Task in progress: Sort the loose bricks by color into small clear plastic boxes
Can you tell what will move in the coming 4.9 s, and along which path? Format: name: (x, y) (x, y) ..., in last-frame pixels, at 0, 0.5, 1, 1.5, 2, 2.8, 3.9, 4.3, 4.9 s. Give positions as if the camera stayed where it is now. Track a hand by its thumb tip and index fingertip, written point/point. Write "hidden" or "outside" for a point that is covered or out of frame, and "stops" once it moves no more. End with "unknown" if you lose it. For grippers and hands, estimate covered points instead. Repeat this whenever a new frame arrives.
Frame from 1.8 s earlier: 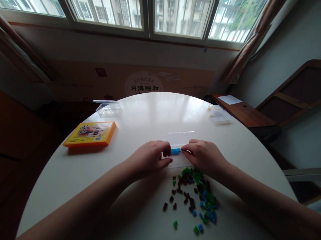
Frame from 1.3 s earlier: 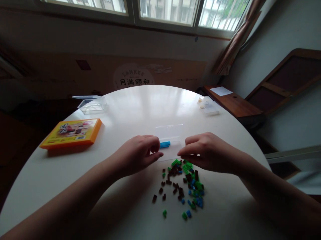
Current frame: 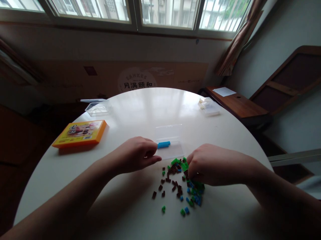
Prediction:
small blue brick: hidden hidden hidden hidden (199, 165) (174, 150) (170, 150) (174, 145) (171, 147)
left hand: (159, 159)/(147, 159) (159, 160)/(147, 160) (159, 159)/(147, 160) (156, 163)/(143, 164) (156, 167)/(142, 167) (172, 153)/(171, 154) (168, 152)/(170, 151) (158, 147)/(158, 148) (157, 148)/(155, 150)
right hand: (199, 176)/(202, 184) (198, 175)/(201, 183) (198, 168)/(196, 171) (203, 174)/(205, 177) (205, 167)/(206, 169) (179, 155)/(178, 154) (174, 153)/(170, 150) (177, 146)/(175, 146) (175, 148)/(172, 150)

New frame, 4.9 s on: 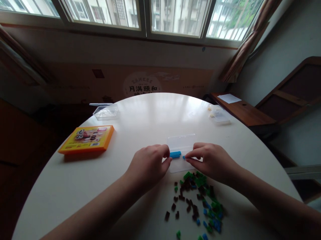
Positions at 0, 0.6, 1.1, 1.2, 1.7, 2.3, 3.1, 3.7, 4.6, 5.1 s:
right hand: (189, 159)/(184, 160) (185, 159)/(180, 159) (184, 159)/(180, 159) (184, 159)/(180, 159) (187, 156)/(183, 156) (200, 157)/(196, 158) (207, 190)/(209, 198) (200, 197)/(201, 205) (195, 197)/(202, 202) (192, 156)/(190, 157)

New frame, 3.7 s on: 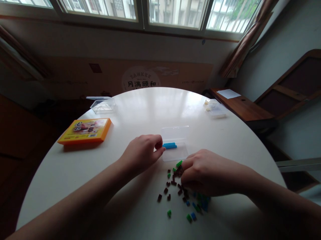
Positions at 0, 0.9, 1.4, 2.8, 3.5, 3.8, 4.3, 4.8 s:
right hand: (189, 182)/(190, 189) (185, 182)/(191, 187) (184, 147)/(183, 148) (184, 148)/(179, 148) (184, 148)/(179, 149) (182, 147)/(177, 146) (181, 147)/(176, 148) (181, 147)/(178, 150)

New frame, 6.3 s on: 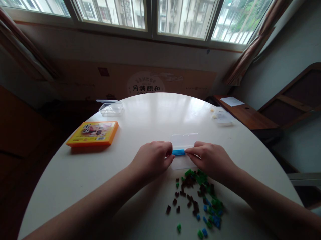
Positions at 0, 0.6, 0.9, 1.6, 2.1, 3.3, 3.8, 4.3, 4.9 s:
left hand: (171, 157)/(169, 158) (171, 156)/(169, 158) (171, 156)/(169, 158) (171, 156)/(170, 157) (171, 156)/(169, 157) (182, 164)/(167, 168) (173, 171)/(161, 173) (170, 180)/(153, 184) (171, 181)/(152, 184)
right hand: (189, 154)/(184, 154) (189, 153)/(186, 155) (189, 154)/(186, 155) (187, 153)/(186, 155) (189, 153)/(188, 155) (227, 204)/(232, 212) (232, 207)/(228, 213) (236, 210)/(231, 217) (215, 207)/(215, 213)

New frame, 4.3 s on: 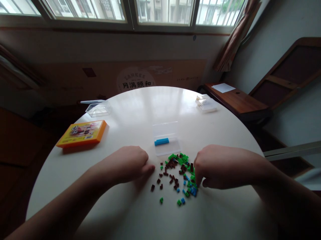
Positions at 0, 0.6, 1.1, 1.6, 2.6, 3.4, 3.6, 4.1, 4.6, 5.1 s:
left hand: (154, 166)/(139, 172) (154, 166)/(139, 172) (153, 167)/(139, 172) (153, 167)/(138, 172) (151, 167)/(138, 172) (149, 167)/(138, 171) (150, 166)/(138, 171) (147, 150)/(141, 154) (156, 162)/(157, 155) (163, 161)/(157, 156)
right hand: (206, 181)/(203, 188) (188, 182)/(189, 187) (187, 175)/(184, 179) (181, 170)/(181, 175) (180, 176)/(180, 180) (175, 142)/(174, 144) (173, 143)/(172, 144) (175, 144)/(173, 145) (174, 142)/(171, 144) (173, 140)/(170, 141)

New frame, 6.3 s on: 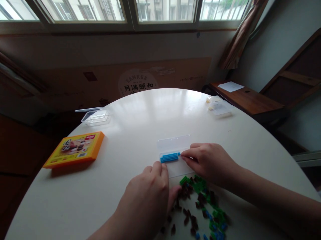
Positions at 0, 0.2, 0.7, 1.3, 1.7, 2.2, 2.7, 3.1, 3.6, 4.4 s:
left hand: (175, 184)/(166, 173) (175, 184)/(166, 172) (175, 185)/(167, 172) (174, 183)/(166, 170) (174, 184)/(167, 171) (172, 185)/(168, 174) (154, 186)/(166, 176) (167, 185)/(172, 170) (170, 184)/(171, 169) (171, 183)/(172, 170)
right hand: (185, 157)/(181, 158) (185, 157)/(181, 159) (186, 157)/(182, 160) (185, 157)/(183, 161) (186, 158)/(182, 161) (186, 158)/(181, 159) (185, 160)/(180, 159) (185, 160)/(179, 160) (184, 163)/(178, 164) (183, 164)/(177, 165)

